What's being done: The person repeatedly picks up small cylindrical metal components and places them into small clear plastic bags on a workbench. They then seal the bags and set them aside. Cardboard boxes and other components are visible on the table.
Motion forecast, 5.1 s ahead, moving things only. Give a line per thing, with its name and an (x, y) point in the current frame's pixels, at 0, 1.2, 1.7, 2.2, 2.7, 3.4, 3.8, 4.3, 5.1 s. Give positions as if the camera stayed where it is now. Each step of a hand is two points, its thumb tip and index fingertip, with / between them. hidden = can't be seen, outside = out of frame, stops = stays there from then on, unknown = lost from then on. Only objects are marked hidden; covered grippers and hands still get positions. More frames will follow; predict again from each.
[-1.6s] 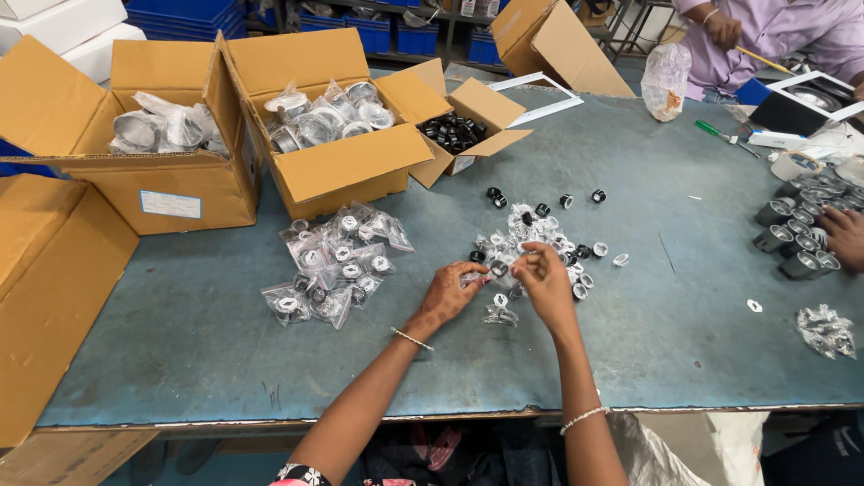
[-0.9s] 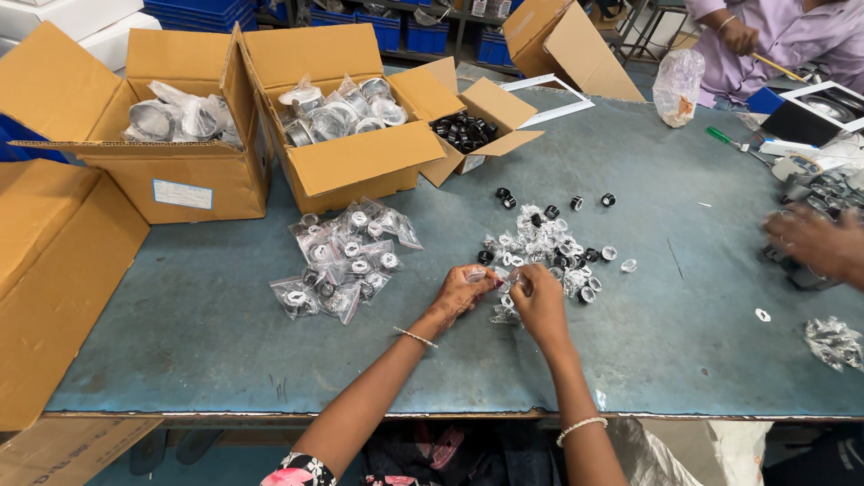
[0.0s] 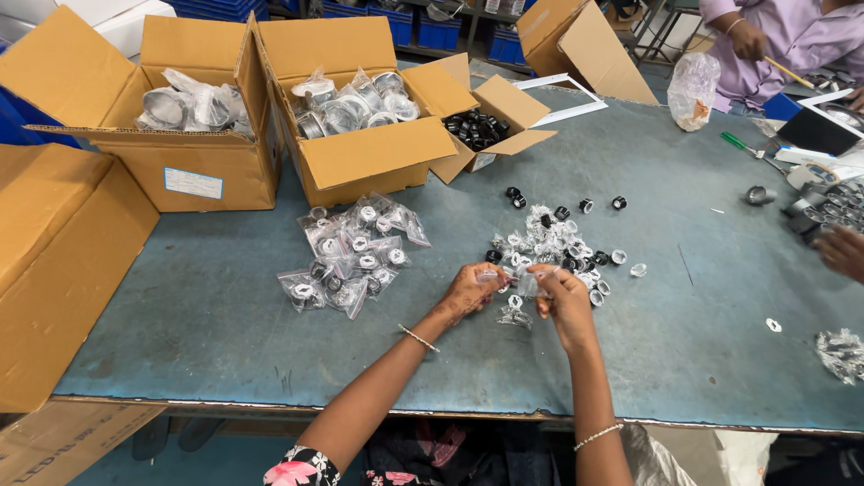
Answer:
clear zip bag with small parts: (408, 224) (403, 229) (449, 239) (498, 273) (481, 270) stops
left hand: (506, 281)/(503, 279) (412, 251)/(417, 230) (450, 236)/(450, 235) (482, 278)/(483, 277) (487, 283)/(481, 286) (484, 284)/(478, 284) (487, 285)/(483, 279) stops
right hand: (542, 276)/(530, 273) (517, 272)/(511, 268) (516, 276)/(520, 260) (511, 272)/(517, 254) (493, 276)/(492, 281) (493, 276)/(488, 285) (498, 278)/(491, 287) (502, 280)/(492, 291) (491, 288)/(484, 292)

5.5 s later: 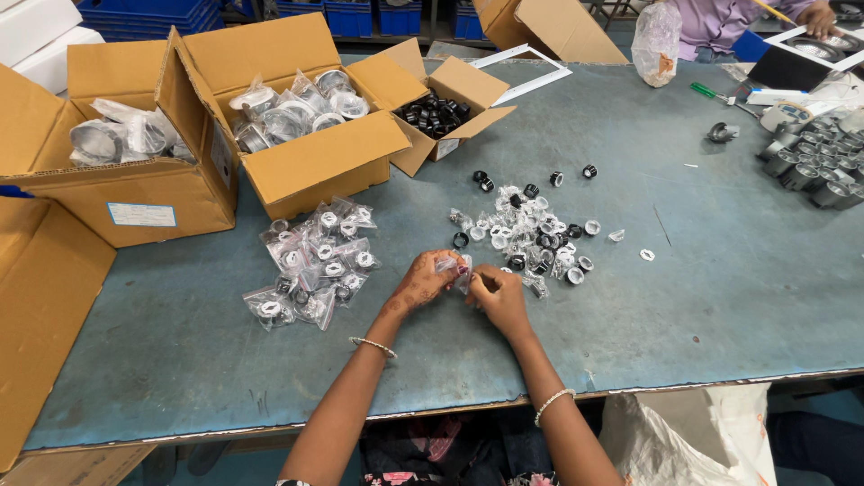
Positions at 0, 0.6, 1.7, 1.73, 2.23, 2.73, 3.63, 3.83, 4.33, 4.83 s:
clear zip bag with small parts: (458, 269) (460, 269) (449, 258) (451, 259) (461, 260) (435, 245) (437, 260) (461, 252) (466, 240) (468, 242)
left hand: (461, 269)/(463, 271) (467, 268)/(462, 273) (452, 262)/(440, 253) (452, 261)/(440, 253) (456, 266)/(458, 256) (450, 247)/(452, 246) (455, 259)/(458, 257) (469, 251)/(473, 249) (483, 240)/(482, 237) (482, 243)/(483, 239)
right hand: (473, 276)/(467, 282) (472, 276)/(470, 283) (466, 277)/(478, 279) (466, 277)/(477, 279) (496, 266)/(487, 271) (467, 244)/(464, 246) (520, 220)/(525, 219) (523, 219)/(519, 214) (519, 228)/(521, 217) (547, 215)/(546, 218)

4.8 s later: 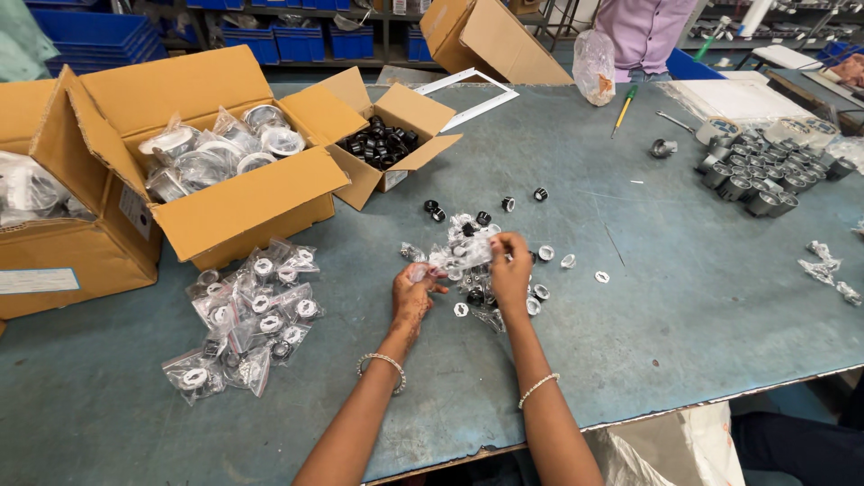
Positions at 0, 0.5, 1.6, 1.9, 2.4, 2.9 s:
left hand: (434, 273)/(435, 269) (439, 274)/(439, 270) (408, 253)/(416, 228) (411, 252)/(423, 234) (417, 254)/(437, 235) (411, 260)/(421, 264)
right hand: (496, 241)/(495, 243) (499, 238)/(497, 238) (422, 293)/(424, 277) (419, 282)/(426, 271) (446, 270)/(438, 262) (432, 301)/(428, 297)

